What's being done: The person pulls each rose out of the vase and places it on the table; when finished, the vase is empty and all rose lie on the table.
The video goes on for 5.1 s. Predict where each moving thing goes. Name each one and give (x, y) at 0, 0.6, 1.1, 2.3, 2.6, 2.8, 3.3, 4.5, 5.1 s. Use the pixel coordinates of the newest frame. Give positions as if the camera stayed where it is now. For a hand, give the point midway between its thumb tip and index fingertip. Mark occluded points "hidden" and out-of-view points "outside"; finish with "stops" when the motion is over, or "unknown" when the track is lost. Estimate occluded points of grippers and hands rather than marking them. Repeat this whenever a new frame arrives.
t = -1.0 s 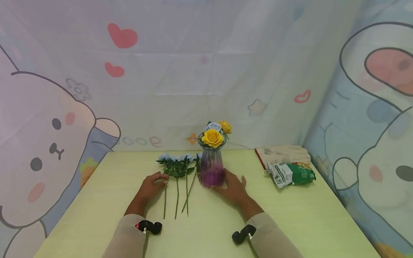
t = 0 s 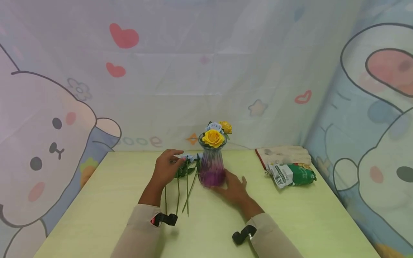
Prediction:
light blue rose: (214, 128) (214, 128) (215, 128) (193, 132) (192, 132) (196, 130) (196, 126) (183, 125) (173, 129)
left hand: (185, 154) (203, 137) (209, 137) (195, 126) (195, 126) (191, 127) (185, 131) (190, 127) (185, 131)

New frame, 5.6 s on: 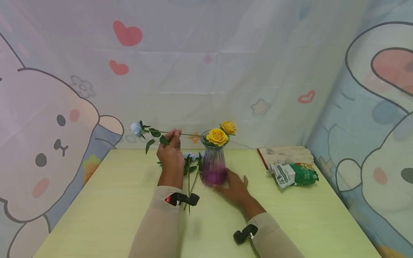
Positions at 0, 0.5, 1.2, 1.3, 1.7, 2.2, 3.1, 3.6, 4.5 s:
light blue rose: (164, 133) (152, 139) (156, 152) (156, 157) (152, 169) (154, 175) stops
left hand: (176, 131) (161, 138) (161, 156) (161, 158) (157, 169) (159, 173) (154, 168) (173, 156) (211, 144)

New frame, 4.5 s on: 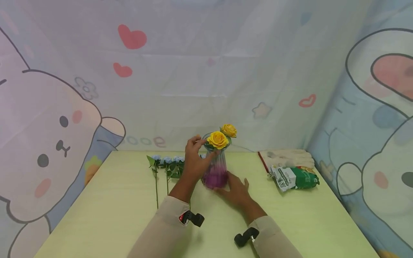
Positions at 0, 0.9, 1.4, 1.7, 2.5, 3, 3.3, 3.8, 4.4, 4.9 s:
yellow rose: (217, 141) (203, 135) (196, 134) (198, 133) (192, 132) (177, 133) (171, 137) (162, 133) (156, 145) (153, 163)
left hand: (212, 146) (205, 135) (191, 126) (195, 130) (200, 137) (188, 134) (181, 135) (171, 132) (160, 141) (157, 161)

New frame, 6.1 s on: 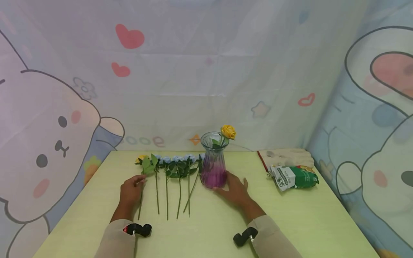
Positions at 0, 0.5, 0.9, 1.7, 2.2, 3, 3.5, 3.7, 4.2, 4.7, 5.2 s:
yellow rose: (225, 137) (225, 137) (225, 137) (225, 137) (225, 137) (213, 135) (205, 135) (197, 136) (196, 136) (196, 134) (194, 133)
left hand: (148, 175) (147, 175) (151, 166) (186, 145) (212, 142) (202, 132) (198, 130) (199, 136) (194, 138) (201, 138) (200, 135)

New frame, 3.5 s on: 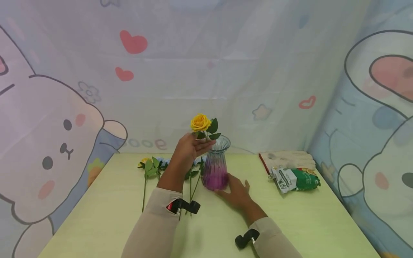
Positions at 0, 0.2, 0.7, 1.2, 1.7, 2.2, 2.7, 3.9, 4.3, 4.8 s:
yellow rose: (206, 137) (199, 138) (197, 138) (198, 136) (195, 135) (176, 136) (170, 144) (137, 169) (130, 172) (127, 177)
left hand: (199, 132) (200, 138) (196, 140) (202, 140) (201, 137) (185, 136) (174, 141) (145, 167) (134, 174) (130, 178)

